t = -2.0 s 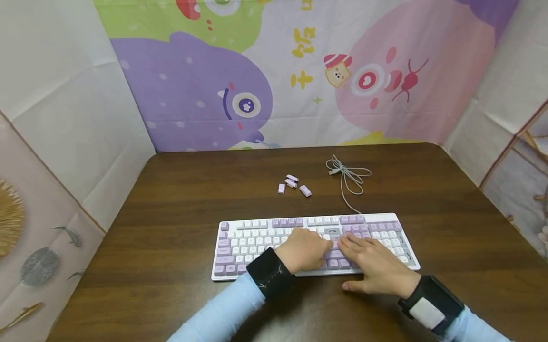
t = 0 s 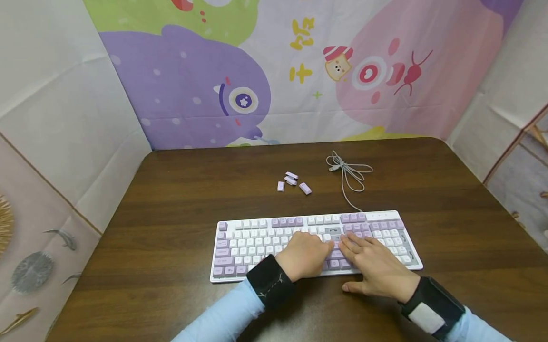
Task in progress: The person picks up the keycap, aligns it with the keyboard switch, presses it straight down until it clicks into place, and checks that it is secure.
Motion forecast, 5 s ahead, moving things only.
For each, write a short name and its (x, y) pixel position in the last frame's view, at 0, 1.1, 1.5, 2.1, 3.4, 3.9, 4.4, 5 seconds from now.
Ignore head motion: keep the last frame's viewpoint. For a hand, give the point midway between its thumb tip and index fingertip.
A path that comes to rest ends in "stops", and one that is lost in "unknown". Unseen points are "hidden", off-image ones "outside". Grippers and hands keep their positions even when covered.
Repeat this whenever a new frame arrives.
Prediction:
short purple keycap: (281, 186) (281, 186) (281, 186) (281, 186) hidden hidden (292, 211) (328, 227)
left hand: (319, 250) (316, 255) (320, 255) (318, 250) (281, 190) (272, 200) (287, 206) (322, 223)

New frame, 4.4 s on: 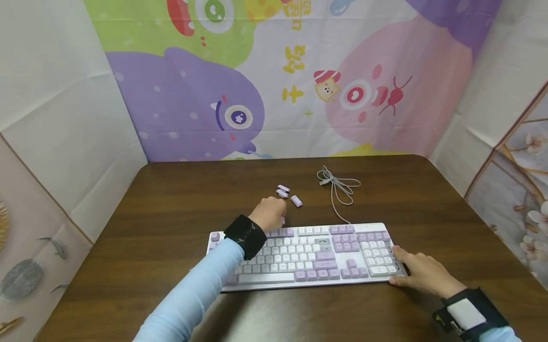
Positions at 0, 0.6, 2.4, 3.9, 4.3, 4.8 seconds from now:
short purple keycap: (283, 221) (318, 236) (329, 246) (328, 246) hidden hidden
left hand: (279, 216) (312, 232) (315, 242) (316, 243) (322, 251) (326, 260)
right hand: (383, 261) (383, 261) (363, 255) (325, 259) stops

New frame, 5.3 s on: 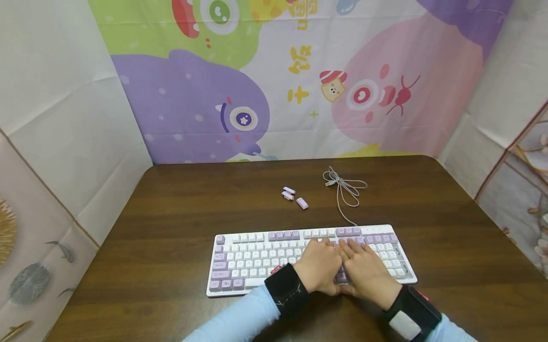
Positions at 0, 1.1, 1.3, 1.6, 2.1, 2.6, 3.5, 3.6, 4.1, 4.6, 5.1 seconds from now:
long purple keycap: (288, 196) (288, 196) (288, 196) (288, 196) (288, 196) (288, 196) (288, 196) (288, 197) (291, 203) stops
left hand: (334, 266) (334, 267) (334, 268) (334, 271) (332, 271) (332, 268) (286, 204) (286, 200) (287, 206) (283, 199) (293, 202)
right hand: (332, 263) (331, 263) (331, 265) (331, 267) (330, 266) (331, 266) (391, 267) stops

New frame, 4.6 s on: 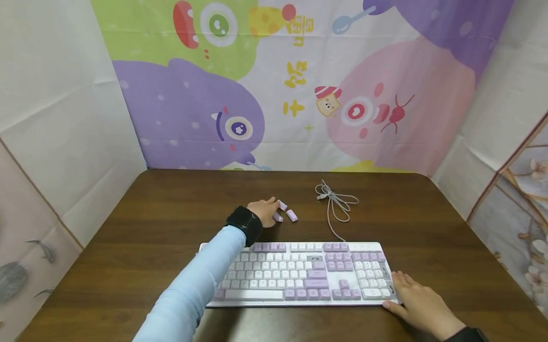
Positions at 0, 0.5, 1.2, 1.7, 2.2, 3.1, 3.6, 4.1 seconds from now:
long purple keycap: (277, 218) (280, 219) (284, 222) (285, 228) (298, 234) (315, 250) stops
left hand: (275, 209) (285, 212) (276, 224) (278, 229) (290, 233) (307, 247) (307, 249) (305, 252)
right hand: (379, 285) (379, 285) (380, 285) (379, 285) (379, 285) (364, 274) (309, 266) (309, 267)

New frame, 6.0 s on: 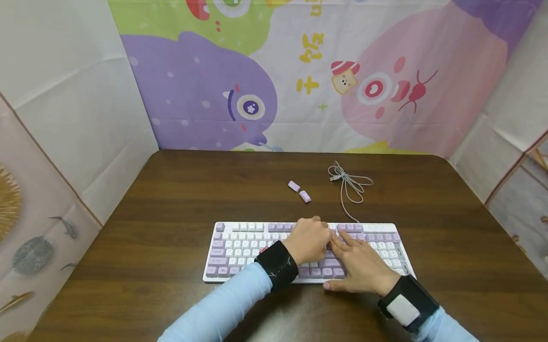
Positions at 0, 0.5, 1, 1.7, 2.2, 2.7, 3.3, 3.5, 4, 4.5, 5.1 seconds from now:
white and purple keyboard: (307, 253) (307, 253) (307, 253) (307, 253) (307, 253) (307, 253) (307, 253) (307, 253) (307, 253) (299, 252) (290, 250)
long purple keycap: (294, 186) (294, 186) (294, 186) (294, 186) hidden hidden hidden hidden (266, 208) (294, 202) (332, 218)
left hand: (319, 239) (320, 239) (316, 240) (314, 234) (296, 195) (292, 195) (274, 204) (268, 208) (262, 208) (289, 204) (329, 219)
right hand: (321, 257) (323, 257) (382, 259) (388, 263) (387, 263) (387, 263) (388, 264) (388, 263) (388, 263) (380, 263) (372, 262)

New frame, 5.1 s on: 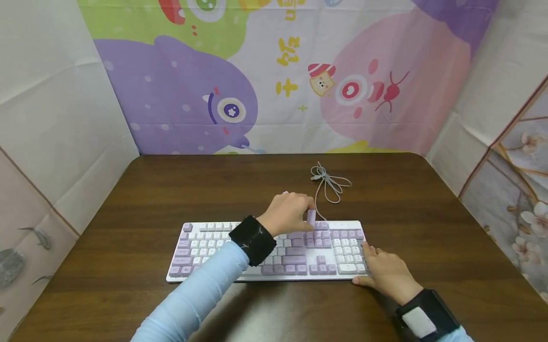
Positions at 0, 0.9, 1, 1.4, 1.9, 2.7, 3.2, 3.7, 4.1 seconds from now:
long purple keycap: (311, 217) hidden hidden hidden (364, 244) stops
left hand: (309, 218) (358, 242) (358, 242) (355, 243) (350, 254) (347, 246) stops

